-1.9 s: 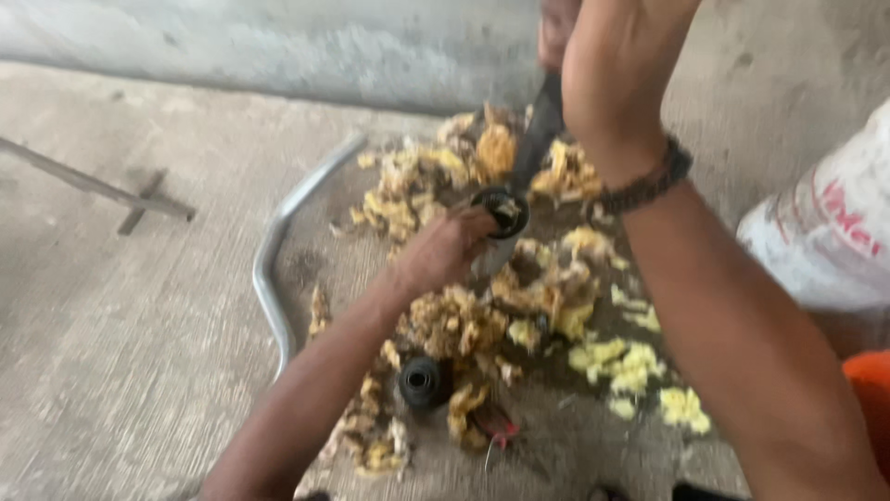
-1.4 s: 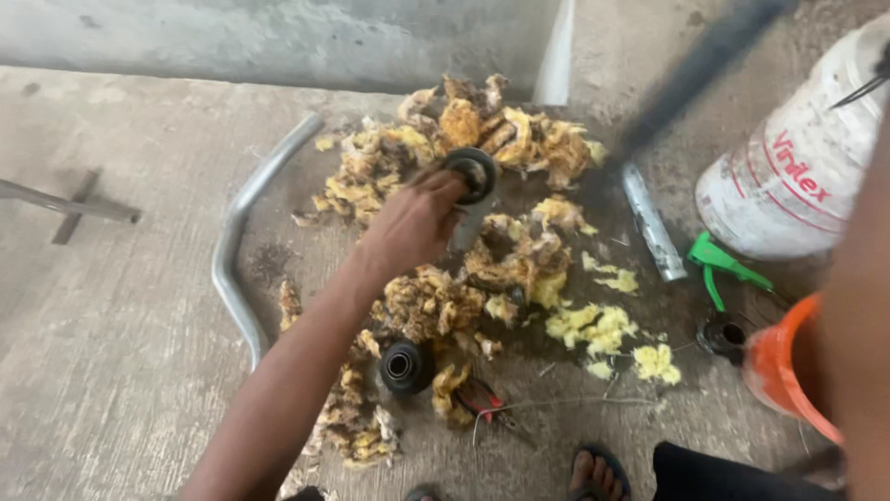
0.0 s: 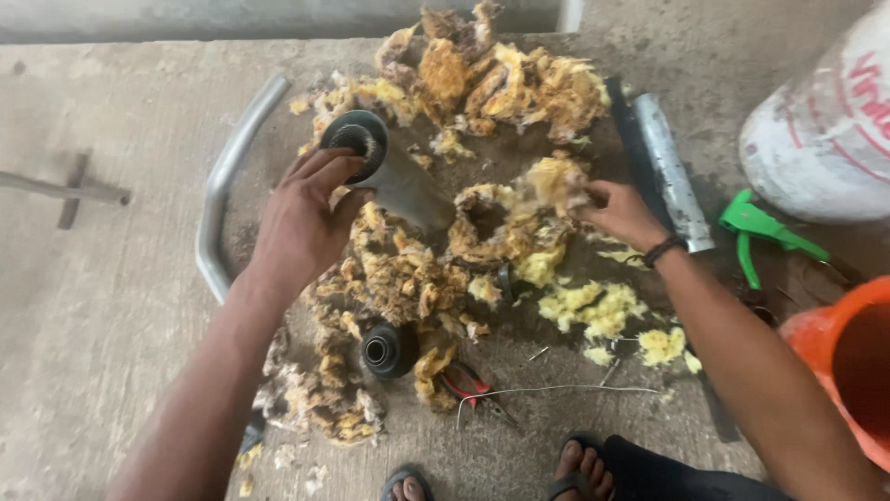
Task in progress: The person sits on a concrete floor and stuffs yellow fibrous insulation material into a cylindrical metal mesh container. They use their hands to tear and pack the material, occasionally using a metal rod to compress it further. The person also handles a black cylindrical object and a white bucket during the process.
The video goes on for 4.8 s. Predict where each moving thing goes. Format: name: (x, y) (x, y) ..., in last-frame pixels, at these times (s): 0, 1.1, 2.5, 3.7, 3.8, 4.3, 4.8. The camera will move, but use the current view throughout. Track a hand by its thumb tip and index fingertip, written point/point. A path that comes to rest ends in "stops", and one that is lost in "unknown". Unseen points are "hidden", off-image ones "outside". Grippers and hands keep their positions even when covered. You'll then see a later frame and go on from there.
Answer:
metal cylinder with mesh core: (385, 173) (384, 184) (410, 172) (408, 155) (410, 152) (422, 153) (405, 156)
brownish insulation clump: (553, 186) (398, 95) (362, 98) hidden hidden hidden hidden
left hand: (374, 195)/(368, 171) (401, 203)/(394, 175) (431, 173)/(426, 159) (424, 170)/(409, 162) (427, 168)/(411, 160) (423, 163)/(409, 159) (417, 178)/(409, 164)
right hand: (568, 215)/(573, 193) (447, 131)/(446, 76) (410, 114)/(395, 112) (578, 255)/(576, 232) (579, 253)/(578, 234) (581, 228)/(581, 229) (574, 248)/(573, 239)

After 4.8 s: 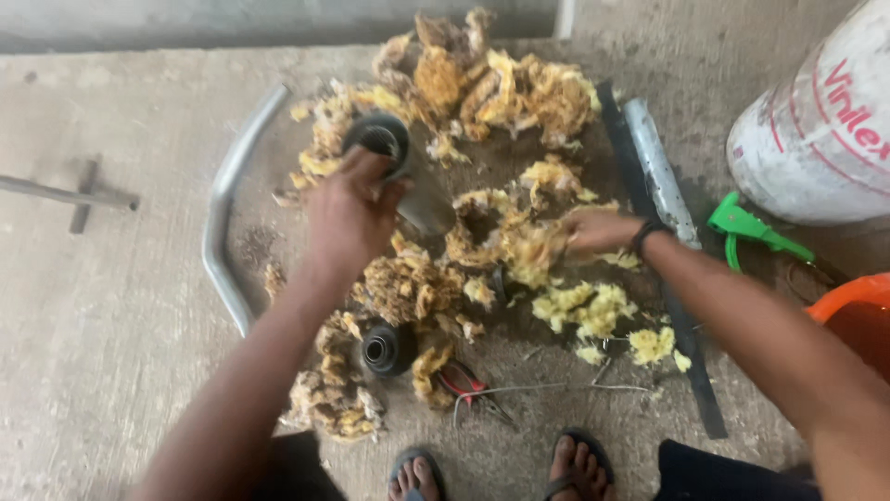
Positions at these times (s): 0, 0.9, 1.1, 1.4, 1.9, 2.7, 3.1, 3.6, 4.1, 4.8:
metal cylinder with mesh core: (396, 170) (408, 191) (409, 190) (391, 195) (386, 187) (391, 189) (391, 194) (404, 195) (397, 204) (401, 211)
tan-yellow insulation clump: (537, 246) (363, 132) (373, 114) (371, 119) (374, 125) (375, 120) (371, 130) (390, 129) (383, 142) (388, 147)
left hand: (408, 190)/(400, 177) (430, 208)/(426, 198) (428, 207)/(423, 196) (417, 206)/(342, 103) (416, 202)/(362, 108) (421, 193)/(366, 139) (422, 198)/(369, 140) (438, 200)/(390, 140) (428, 212)/(376, 114) (431, 222)/(376, 105)
right hand: (564, 252)/(564, 244) (399, 158)/(382, 135) (416, 138)/(405, 127) (407, 137)/(384, 126) (402, 136)/(375, 114) (399, 122)/(382, 115) (400, 152)/(400, 151) (419, 138)/(398, 140) (410, 159)/(397, 155) (417, 167)/(399, 158)

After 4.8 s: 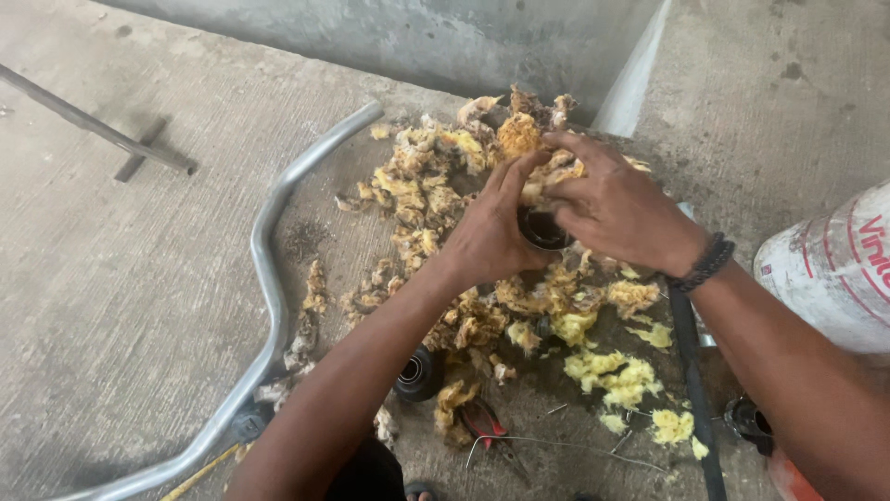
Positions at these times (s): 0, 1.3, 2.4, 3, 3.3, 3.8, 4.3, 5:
metal cylinder with mesh core: (537, 245) (536, 238) (531, 232) (523, 229) (520, 231) (510, 220) (511, 204) (519, 211)
large pale yellow insulation clump: (573, 327) (573, 327) (573, 327) (573, 327) (573, 327) (573, 327) (570, 324) (629, 226)
left hand: (557, 261)/(550, 154) (558, 252)/(544, 149) (549, 250)/(531, 192) (545, 237)/(513, 152) (540, 246)/(519, 151) (533, 230)/(493, 148) (541, 213)/(507, 150) (514, 239)/(511, 203)
right hand: (567, 212)/(547, 201) (577, 198)/(577, 177) (559, 184)/(559, 206) (529, 177)/(529, 192) (518, 191)/(517, 198) (588, 269)/(590, 276) (578, 327)/(583, 328) (652, 200)/(627, 201)

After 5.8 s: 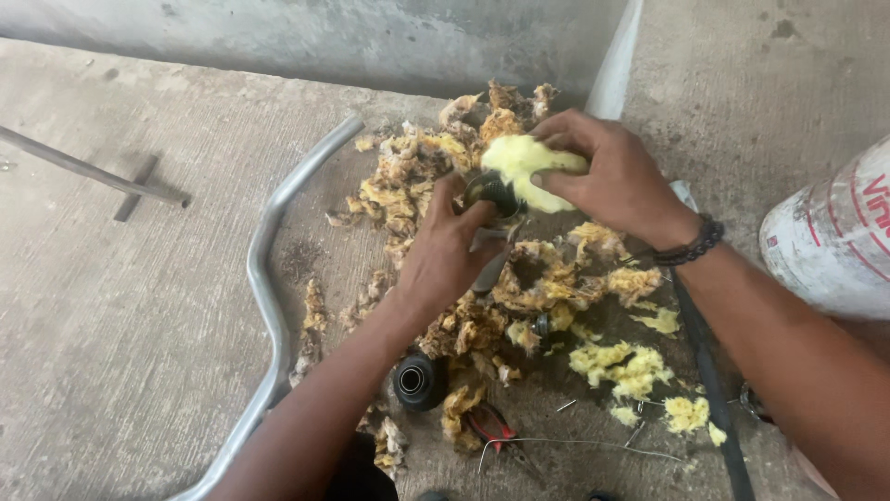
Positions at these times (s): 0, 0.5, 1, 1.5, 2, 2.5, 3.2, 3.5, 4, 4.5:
metal cylinder with mesh core: (489, 227) (503, 234) (504, 239) (499, 240) (497, 239) (498, 241) (502, 235) (504, 239) (495, 242) (495, 246)
large pale yellow insulation clump: (531, 170) (519, 163) (499, 183) (485, 186) (480, 187) (473, 194) (476, 192) (484, 195) (462, 197) (456, 211)
left hand: (501, 245)/(494, 217) (503, 251)/(514, 225) (505, 253)/(506, 242) (502, 249)/(503, 240) (502, 248)/(504, 235) (506, 253)/(508, 242) (505, 245)/(513, 218) (498, 252)/(513, 226) (486, 252)/(492, 236) (493, 258)/(501, 242)
right hand: (541, 177)/(538, 129) (546, 171)/(522, 142) (526, 172)/(501, 157) (515, 181)/(501, 173) (506, 180)/(493, 168) (509, 199)/(495, 188) (526, 186)/(513, 166) (520, 184)/(502, 166) (513, 187)/(497, 182) (494, 204)/(512, 225)

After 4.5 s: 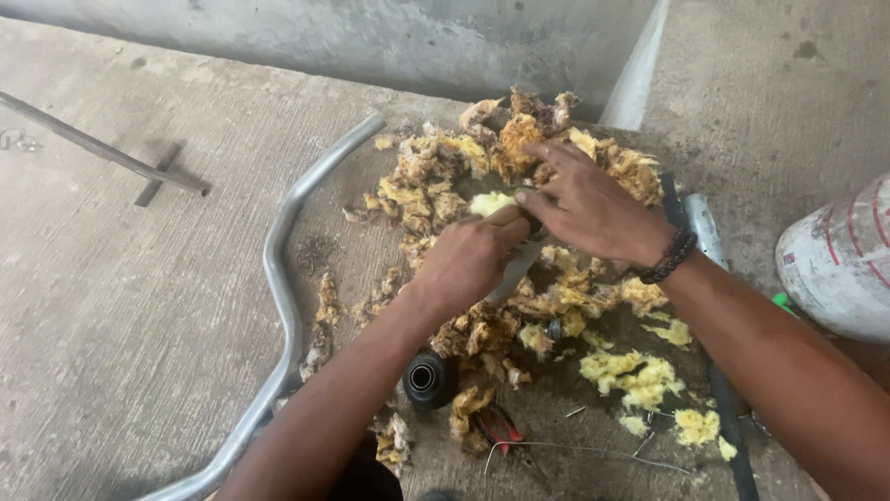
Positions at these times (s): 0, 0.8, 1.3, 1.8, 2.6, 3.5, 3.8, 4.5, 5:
metal cylinder with mesh core: (517, 245) (504, 235) (505, 227) (503, 220) (515, 224) (507, 219) (513, 223) (513, 218) (521, 221)
large pale yellow insulation clump: (491, 205) (496, 182) (513, 174) (521, 167) hidden (530, 197) (530, 215) stops
left hand: (515, 257)/(524, 241) (523, 240)/(523, 226) (527, 240)/(527, 218) (524, 231)/(520, 206) (534, 240)/(530, 233) (516, 231)/(514, 218) (520, 233)/(526, 219) (516, 235)/(522, 216) (520, 228)/(527, 206)
right hand: (523, 201)/(537, 224) (523, 199)/(521, 196) (532, 183)/(536, 163) (536, 183)/(527, 170) (529, 174)/(547, 210) (576, 197)/(526, 180) (554, 205)/(532, 201) (572, 204)/(536, 218) (610, 252)/(596, 229)

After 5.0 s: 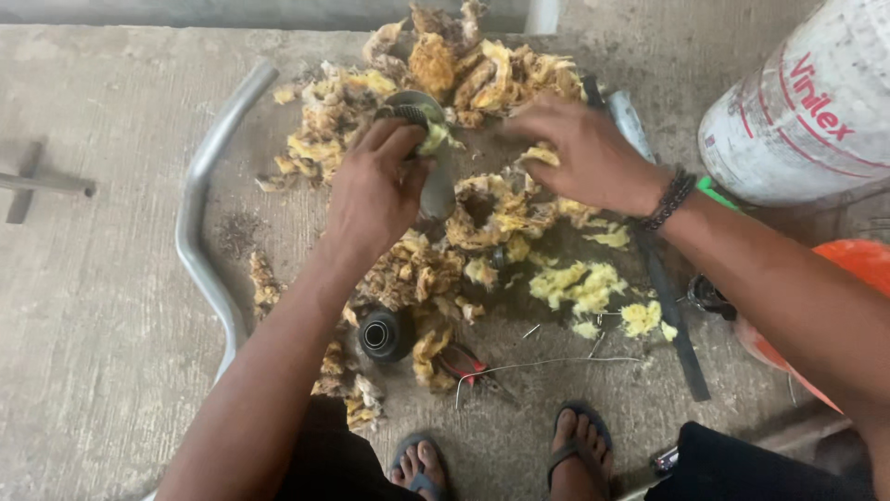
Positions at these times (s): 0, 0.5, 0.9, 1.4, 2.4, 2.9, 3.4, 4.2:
metal cylinder with mesh core: (423, 150) (439, 137) (424, 141) (427, 138) (414, 150) (432, 149) (436, 153) (428, 135)
large pale yellow insulation clump: (434, 136) (449, 121) (435, 122) hidden hidden hidden hidden hidden
small pale yellow insulation clump: (558, 281) (558, 282) (567, 216) (465, 57) (380, 75) (405, 80) (400, 88) (426, 93)
left hand: (424, 159)/(426, 132) (421, 144)/(431, 124) (436, 153)/(429, 121) (445, 157)/(436, 123) (437, 154)/(438, 146) (447, 161)/(455, 151) (450, 161)/(457, 152) (443, 158)/(440, 134)
right hand: (527, 167)/(508, 144) (582, 272)/(567, 274) (578, 222)/(575, 211) (494, 79)/(491, 33) (431, 99)/(427, 101) (419, 75)/(418, 53) (432, 82)/(427, 82) (522, 91)/(520, 87)

